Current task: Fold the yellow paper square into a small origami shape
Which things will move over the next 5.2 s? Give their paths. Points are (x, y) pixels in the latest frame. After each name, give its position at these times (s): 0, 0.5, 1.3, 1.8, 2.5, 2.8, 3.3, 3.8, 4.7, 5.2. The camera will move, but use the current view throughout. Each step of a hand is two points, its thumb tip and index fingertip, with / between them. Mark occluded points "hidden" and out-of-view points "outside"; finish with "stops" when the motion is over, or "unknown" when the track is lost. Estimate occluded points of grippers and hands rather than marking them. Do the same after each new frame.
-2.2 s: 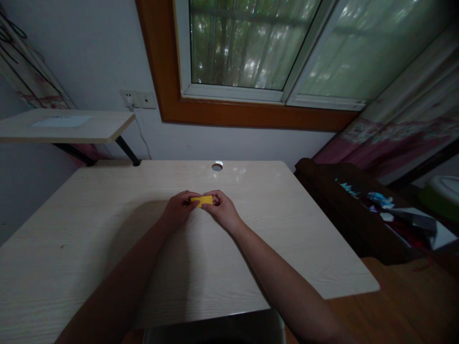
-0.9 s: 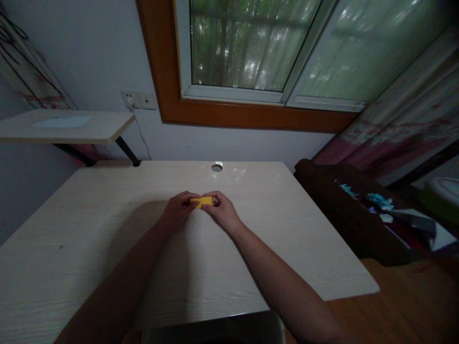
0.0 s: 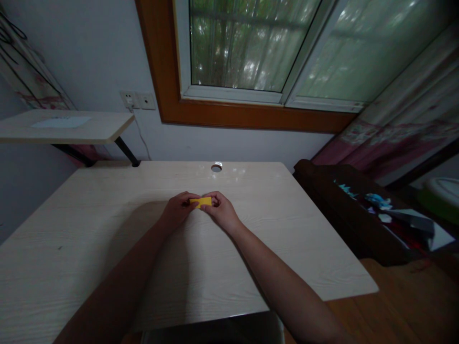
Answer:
left hand: (197, 203)/(200, 199) (197, 203)/(200, 199) (197, 203)/(200, 200) (197, 203)/(200, 199) (198, 203)/(200, 199) (198, 204)/(200, 198) (195, 200)/(197, 194) (200, 209)/(199, 190) (194, 200)/(189, 183) (197, 204)/(202, 199)

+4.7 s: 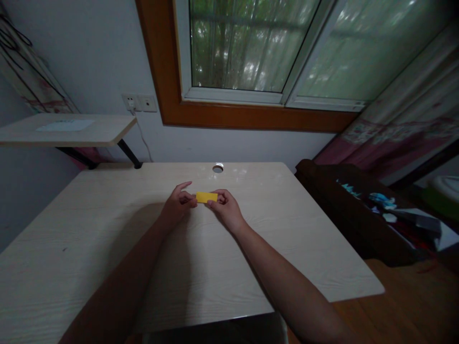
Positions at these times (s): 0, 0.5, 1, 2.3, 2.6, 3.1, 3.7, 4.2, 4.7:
yellow paper square: (207, 198) (207, 199) (204, 202) (204, 209) (205, 204) (205, 205) (209, 199) (206, 207) (204, 208)
left hand: (197, 200)/(191, 184) (199, 204)/(204, 200) (199, 202)/(199, 198) (201, 207)/(202, 208) (199, 202)/(198, 206) (200, 204)/(200, 207) (193, 195)/(194, 197) (204, 208)/(203, 210) (202, 207)/(202, 211)
right hand: (209, 202)/(214, 195) (210, 204)/(214, 194) (211, 201)/(209, 200) (206, 207)/(205, 206) (218, 199)/(216, 200) (210, 204)/(209, 206) (218, 196)/(217, 199) (210, 205)/(208, 204) (211, 206)/(208, 206)

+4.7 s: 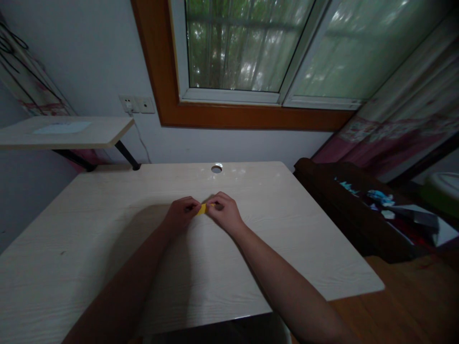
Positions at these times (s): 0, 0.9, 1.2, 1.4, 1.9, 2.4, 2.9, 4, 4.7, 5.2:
yellow paper square: (202, 208) (203, 206) (208, 200) (209, 199) (203, 206) (202, 205) (202, 209) (203, 200) stops
left hand: (200, 207)/(200, 211) (198, 204)/(199, 208) (191, 200)/(193, 204) (189, 196)/(192, 199) (199, 204)/(200, 206) (197, 201)/(198, 205) (200, 206)/(201, 209) (190, 195)/(192, 195) stops
right hand: (209, 206)/(207, 206) (209, 203)/(208, 207) (218, 196)/(217, 201) (219, 195)/(219, 200) (209, 203)/(208, 207) (207, 205)/(206, 208) (207, 206)/(204, 208) (213, 198)/(211, 200) (215, 196)/(213, 197) (210, 199)/(208, 202)

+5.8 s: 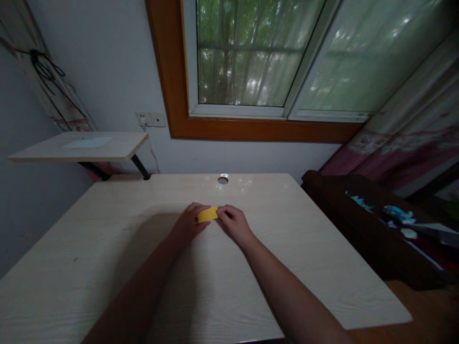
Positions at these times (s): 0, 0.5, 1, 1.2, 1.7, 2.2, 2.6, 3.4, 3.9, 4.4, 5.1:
left hand: (209, 221)/(212, 207) (202, 211)/(203, 210) (207, 218)/(208, 218) (206, 219)/(207, 219) (202, 214)/(203, 217) (204, 216)/(205, 218) (201, 213)/(202, 215) (205, 213)/(207, 214) (204, 213)/(206, 215) (202, 211)/(204, 213) (203, 209)/(204, 213)
right hand: (219, 211)/(217, 215) (218, 213)/(216, 213) (211, 220)/(209, 219) (211, 220)/(209, 220) (217, 214)/(214, 215) (212, 217)/(210, 218) (218, 211)/(215, 214) (215, 212)/(212, 213) (209, 213)/(207, 215) (212, 211)/(210, 213) (213, 210)/(211, 212)

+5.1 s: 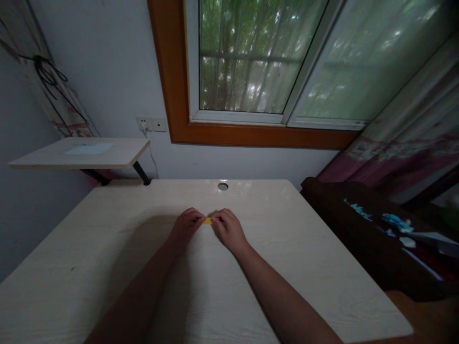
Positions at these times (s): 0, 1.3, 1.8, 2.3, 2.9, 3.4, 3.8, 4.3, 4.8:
left hand: (204, 218)/(205, 222) (202, 218)/(202, 221) (197, 215)/(198, 220) (207, 224)/(207, 212) stops
right hand: (214, 219)/(212, 221) (218, 218)/(216, 220) (222, 216)/(220, 217) (222, 215)/(220, 217) (222, 216)/(220, 218) (222, 216)/(220, 218) (215, 222)/(216, 222) stops

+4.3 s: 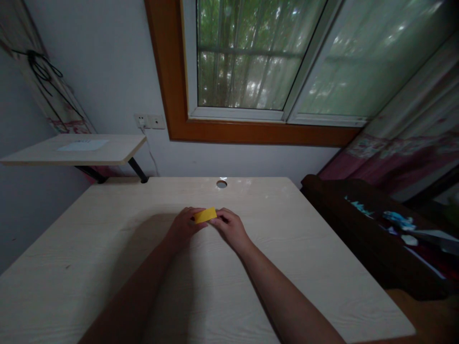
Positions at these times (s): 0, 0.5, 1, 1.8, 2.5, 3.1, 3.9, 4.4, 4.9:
left hand: (205, 223)/(204, 212) (206, 224)/(205, 213) (206, 226)/(205, 213) (206, 224)/(205, 212) (205, 224)/(205, 213) (201, 217)/(201, 222) (201, 220)/(201, 221) (199, 215)/(196, 200) (196, 224)/(202, 218)

